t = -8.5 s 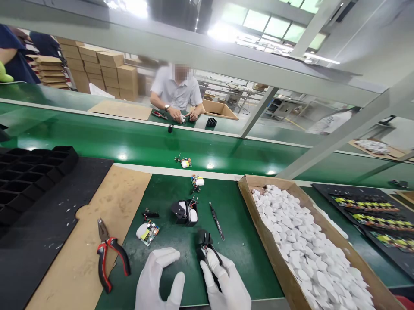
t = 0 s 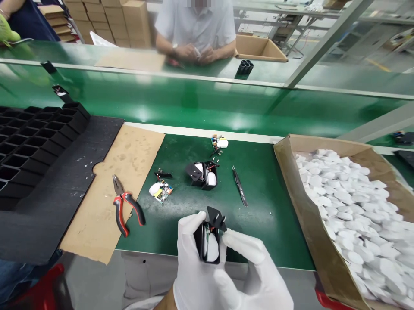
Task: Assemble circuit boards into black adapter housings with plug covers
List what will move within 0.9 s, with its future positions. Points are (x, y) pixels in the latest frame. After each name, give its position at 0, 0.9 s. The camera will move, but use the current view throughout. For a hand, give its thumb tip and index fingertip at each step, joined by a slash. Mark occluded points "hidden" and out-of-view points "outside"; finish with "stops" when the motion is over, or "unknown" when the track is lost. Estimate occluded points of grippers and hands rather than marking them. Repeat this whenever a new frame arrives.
left hand: (211, 236)/(204, 216) (197, 228)/(210, 222)
right hand: (216, 260)/(225, 238) (211, 230)/(209, 218)

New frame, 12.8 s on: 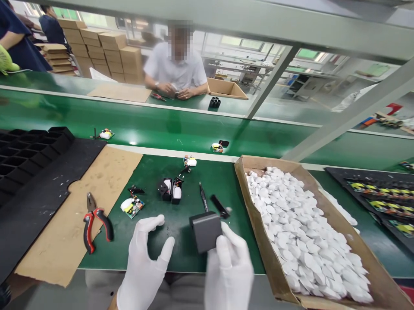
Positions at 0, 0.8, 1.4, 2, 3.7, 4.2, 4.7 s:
black adapter housing with circuit board and plug cover: (207, 231) (199, 234) (190, 239) (190, 239) hidden hidden (197, 211)
left hand: (165, 234)/(161, 219) (160, 232)/(158, 219) (187, 255)/(191, 232) (193, 245)/(190, 221) unknown
right hand: (214, 239)/(219, 227) (199, 237)/(202, 219) (195, 227)/(186, 210) (192, 236)/(192, 228) unknown

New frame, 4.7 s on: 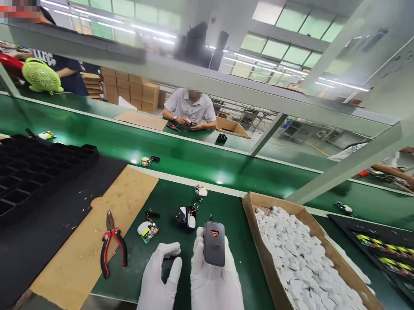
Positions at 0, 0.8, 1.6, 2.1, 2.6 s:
black adapter housing with circuit board and plug cover: (214, 244) (213, 254) (187, 264) (177, 262) (174, 270)
left hand: (177, 255)/(178, 249) (174, 255)/(176, 249) (193, 286)/(185, 245) (188, 276)/(175, 242) (171, 263)/(172, 252)
right hand: (209, 250)/(204, 227) (219, 260)/(219, 249) unknown

